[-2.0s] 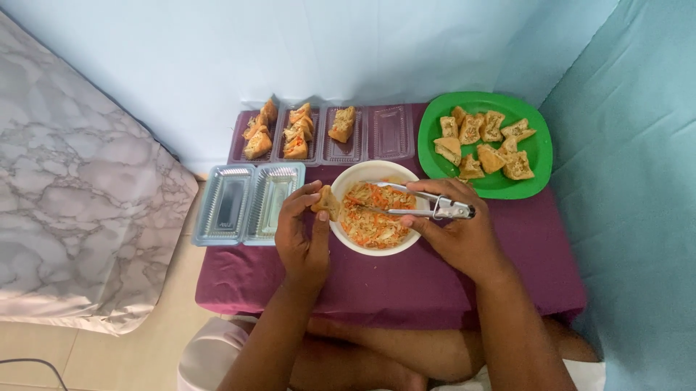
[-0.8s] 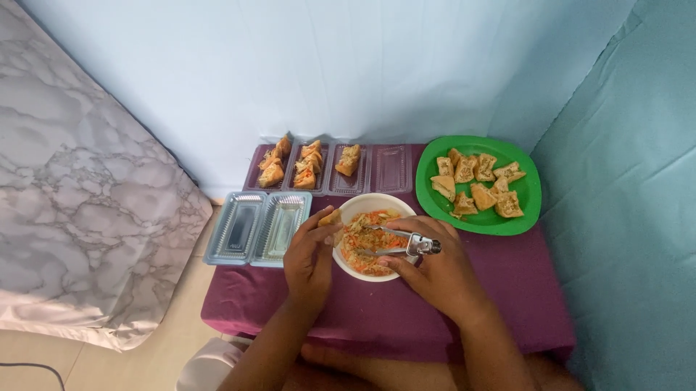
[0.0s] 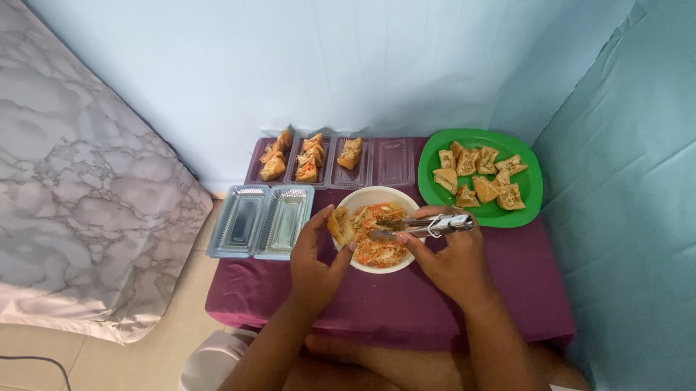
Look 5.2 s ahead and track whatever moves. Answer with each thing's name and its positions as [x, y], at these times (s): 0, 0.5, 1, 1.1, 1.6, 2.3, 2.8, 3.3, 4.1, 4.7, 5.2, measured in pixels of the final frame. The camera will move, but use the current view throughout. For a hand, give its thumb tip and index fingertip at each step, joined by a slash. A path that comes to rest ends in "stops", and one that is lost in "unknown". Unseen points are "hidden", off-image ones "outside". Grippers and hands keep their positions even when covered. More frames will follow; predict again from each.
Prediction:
metal tongs: [424, 227] [430, 219] [431, 216] [433, 217] [429, 231] [425, 232] [413, 242] [435, 229] [446, 222] [420, 234] [420, 237]
right hand: [400, 235]/[415, 225] [403, 226]/[420, 210] [411, 217]/[426, 209] [409, 219]/[427, 209] [409, 231]/[420, 223] [401, 238]/[411, 225] [392, 252]/[404, 233] [414, 239]/[434, 216] [427, 226]/[439, 215] [398, 241]/[406, 230] [401, 242]/[408, 231]

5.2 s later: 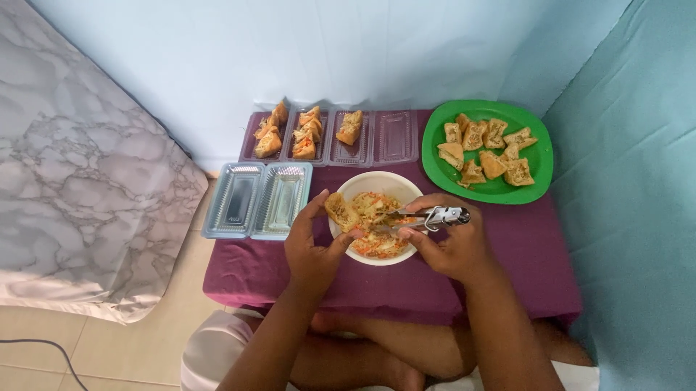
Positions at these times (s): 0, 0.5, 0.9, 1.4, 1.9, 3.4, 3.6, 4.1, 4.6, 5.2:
metal tongs: [422, 219] [434, 218] [444, 210] [447, 205] [435, 212] [441, 212] [437, 214] stops
left hand: [361, 236]/[324, 196] [351, 229]/[327, 197] [350, 227]/[328, 197] [351, 230]/[332, 199] [363, 236]/[336, 198] stops
right hand: [402, 226]/[409, 213] [406, 229]/[421, 205] [422, 219]/[444, 192] [432, 209]/[451, 192] [416, 218]/[437, 205] [422, 220]/[446, 205] [418, 221]/[443, 205] [414, 221]/[439, 206] [409, 225]/[432, 209] [414, 224]/[441, 204]

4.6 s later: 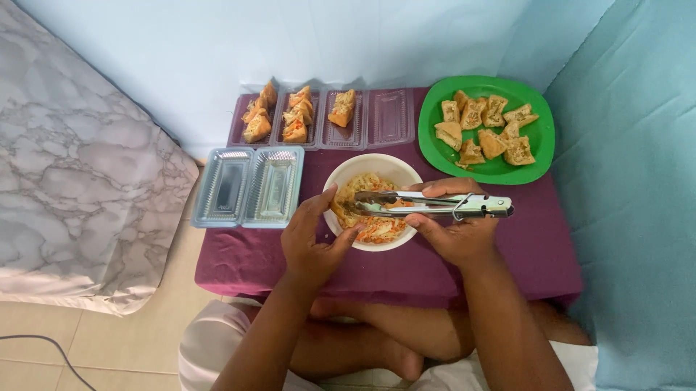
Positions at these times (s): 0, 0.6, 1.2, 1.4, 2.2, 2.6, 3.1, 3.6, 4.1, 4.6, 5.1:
metal tongs: [432, 203] [432, 200] [440, 200] [437, 205] [441, 204] [443, 206] [442, 216] [434, 220] [437, 219] [435, 223] [426, 226]
right hand: [406, 213]/[430, 195] [412, 212]/[440, 190] [418, 212]/[445, 188] [415, 217]/[442, 191] [422, 213]/[448, 195] [422, 213]/[448, 195] [418, 225]/[441, 208] [406, 225]/[428, 216] [414, 224]/[435, 215] [411, 225]/[432, 214] [400, 232]/[419, 223]

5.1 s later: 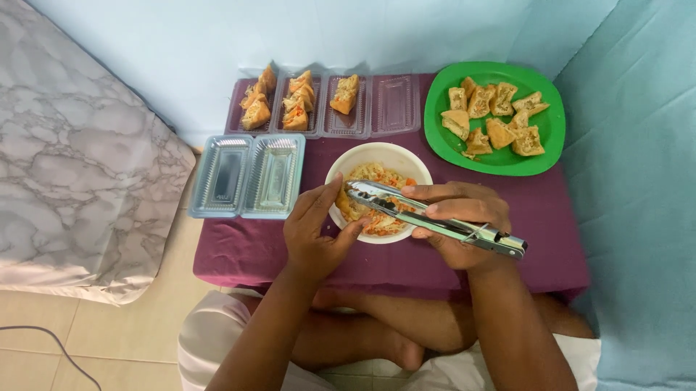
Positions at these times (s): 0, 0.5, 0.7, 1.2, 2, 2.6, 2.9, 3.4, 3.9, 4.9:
metal tongs: [434, 218] [435, 220] [441, 214] [440, 202] [448, 206] [446, 203] [437, 204] [433, 184] [437, 179] [429, 184]
fried tofu pocket: [350, 203] [351, 203] [349, 203] [341, 191] [341, 197] [339, 201] [338, 200] [337, 204] [340, 206] [329, 208]
left hand: [367, 219]/[340, 177] [369, 218]/[342, 178] [367, 217]/[341, 179] [362, 212]/[328, 177] [360, 211]/[327, 181] [357, 215]/[326, 185] [359, 215]/[322, 183] [361, 219]/[325, 189] [358, 221]/[325, 190] [353, 223]/[320, 192]
right hand: [406, 224]/[426, 215] [406, 223]/[424, 217] [414, 222]/[440, 204] [405, 213]/[436, 186] [417, 221]/[445, 192] [417, 215]/[445, 172] [411, 217]/[434, 168] [413, 196]/[440, 152] [411, 188]/[433, 156] [411, 194]/[427, 164]

